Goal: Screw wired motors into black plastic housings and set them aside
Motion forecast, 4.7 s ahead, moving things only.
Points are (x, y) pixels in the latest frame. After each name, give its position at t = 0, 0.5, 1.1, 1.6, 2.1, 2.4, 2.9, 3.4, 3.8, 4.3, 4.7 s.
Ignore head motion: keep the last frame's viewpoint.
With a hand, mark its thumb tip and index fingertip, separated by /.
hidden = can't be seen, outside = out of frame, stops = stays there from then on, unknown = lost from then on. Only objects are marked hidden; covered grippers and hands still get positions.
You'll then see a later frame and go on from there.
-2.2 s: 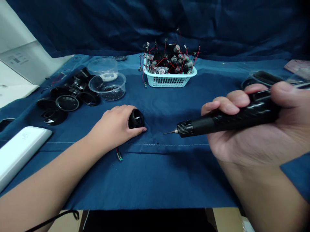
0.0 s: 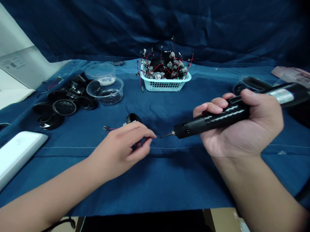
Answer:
black electric screwdriver: (237, 112) (232, 111) (240, 112) (240, 114) (238, 115) (239, 115) (239, 113) (231, 119) (229, 120) stops
black housing with wired motor: (133, 120) (133, 120) (133, 120) (133, 120) (133, 120) (133, 120) (133, 124) (149, 144) (152, 146) stops
tiny black screw: hidden (156, 142) (158, 138) (159, 138) (159, 138) (158, 138) (158, 136) (157, 144) (158, 146) hidden hidden
left hand: (150, 140)/(156, 138) (159, 140)/(155, 143) (160, 138)/(155, 140) (161, 138)/(154, 140) (160, 139)/(154, 140) (155, 140)/(153, 132) (142, 133)/(133, 111) (158, 151)/(152, 138) (159, 153)/(154, 144) stops
right hand: (250, 88)/(237, 99) (252, 87)/(240, 98) (259, 86)/(244, 99) (263, 87)/(246, 100) (262, 88)/(247, 99) (270, 87)/(245, 100) (264, 88)/(248, 100) (254, 92)/(245, 105) (246, 94)/(233, 108) (246, 94)/(233, 107) (239, 92)/(235, 110)

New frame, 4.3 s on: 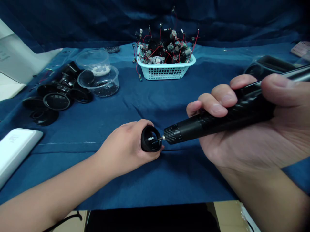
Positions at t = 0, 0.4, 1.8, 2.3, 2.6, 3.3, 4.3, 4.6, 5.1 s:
black electric screwdriver: (240, 108) (241, 109) (247, 104) (202, 102) (193, 103) (184, 110) (194, 110) stops
black housing with wired motor: (151, 139) (152, 139) (147, 137) (98, 92) (113, 94) (115, 97) (119, 96) (131, 106) (130, 105)
left hand: (159, 147)/(154, 137) (160, 147)/(155, 138) (160, 145)/(148, 128) (93, 76)/(104, 96) (110, 88)/(117, 95) (97, 83)/(127, 98) (124, 105)/(125, 85) (136, 118)/(133, 93) (134, 115)/(134, 92)
right hand: (270, 71)/(251, 89) (261, 67)/(254, 94) (293, 58)/(262, 76) (214, 88)/(208, 90) (198, 101)/(200, 100) (180, 110)/(180, 109) (149, 98)/(135, 93) (135, 115)/(131, 107) (135, 113)/(134, 112)

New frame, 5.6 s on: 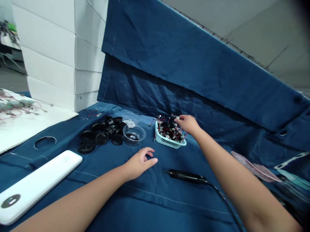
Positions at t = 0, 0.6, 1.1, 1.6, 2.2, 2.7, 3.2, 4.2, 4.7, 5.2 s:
left hand: (157, 160)/(155, 153) (157, 161)/(155, 156) (156, 162)/(155, 157) (156, 162)/(155, 157) (156, 162)/(155, 159) (156, 163)/(155, 158) (156, 171)/(154, 166) unknown
right hand: (175, 120)/(177, 123) (170, 121)/(173, 119) (172, 119)/(174, 117) (178, 121)/(179, 122) (170, 128)/(172, 128) (156, 179)/(153, 180) (152, 183)/(149, 189) stops

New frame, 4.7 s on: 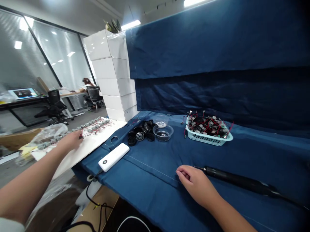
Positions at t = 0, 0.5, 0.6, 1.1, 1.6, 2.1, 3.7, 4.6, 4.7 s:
silver motor with red and black wires: (80, 135) (91, 138) (111, 137) (189, 157) (188, 160) (187, 160) (187, 159) (185, 165) (185, 166)
left hand: (86, 138)/(82, 137) (99, 140)/(94, 138) (115, 140)/(113, 136) (189, 157)/(187, 156) (173, 128)/(173, 126) (168, 122)/(165, 121) unknown
right hand: (178, 172)/(178, 178) (179, 171)/(177, 177) (179, 169)/(177, 172) (187, 158)/(188, 156) (188, 157)/(188, 161) (185, 158)/(187, 162) (185, 158)/(188, 162) (184, 170)/(183, 167) (184, 171)/(183, 168)

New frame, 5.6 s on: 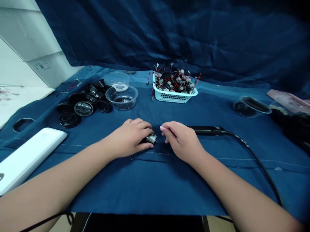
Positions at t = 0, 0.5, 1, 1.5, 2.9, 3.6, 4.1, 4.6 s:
silver motor with red and black wires: (152, 139) (156, 137) (158, 140) (157, 141) (163, 147) (164, 142) (166, 145) (170, 138)
small white plastic gear: (162, 128) (167, 139) (166, 140) (166, 141) (167, 147) hidden hidden hidden
left hand: (153, 147)/(154, 134) (156, 143)/(153, 136) (161, 149)/(156, 141) (161, 148)/(156, 141) (163, 149)/(159, 146) (166, 148)/(173, 150) (166, 151)/(171, 150) (157, 141)/(163, 142)
right hand: (162, 129)/(160, 132) (168, 139)/(165, 143) (168, 142)/(165, 144) (169, 143)/(165, 145) (165, 147)/(168, 157) (169, 143)/(163, 146) (171, 157)/(165, 151) (172, 146)/(168, 139)

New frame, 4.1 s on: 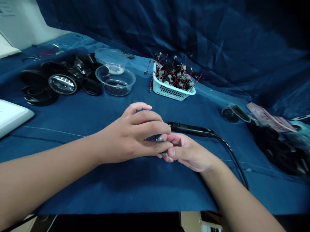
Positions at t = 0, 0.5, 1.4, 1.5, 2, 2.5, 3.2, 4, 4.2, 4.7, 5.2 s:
silver motor with red and black wires: (161, 140) (166, 133) (159, 142) (158, 148) (163, 142) (161, 138) (167, 142) (167, 143) (167, 144) (167, 143) (166, 141)
left hand: (161, 147)/(167, 147) (152, 135)/(159, 136) (147, 119)/(151, 118) (146, 119)/(150, 119) (133, 103)/(136, 103) (157, 149)/(154, 140) (160, 147)/(157, 141) (160, 147)/(163, 141) (159, 148)/(165, 142) (157, 145)/(159, 140) (159, 145)/(160, 138)
right hand: (166, 154)/(158, 147) (167, 143)/(163, 134) (161, 149)/(161, 149) (162, 154)/(160, 153) (159, 147)/(161, 149) (158, 142)/(157, 139) (159, 138)/(169, 151) (158, 141)/(165, 152) (159, 141)/(165, 151) (158, 140)/(164, 152) (158, 138)/(163, 152)

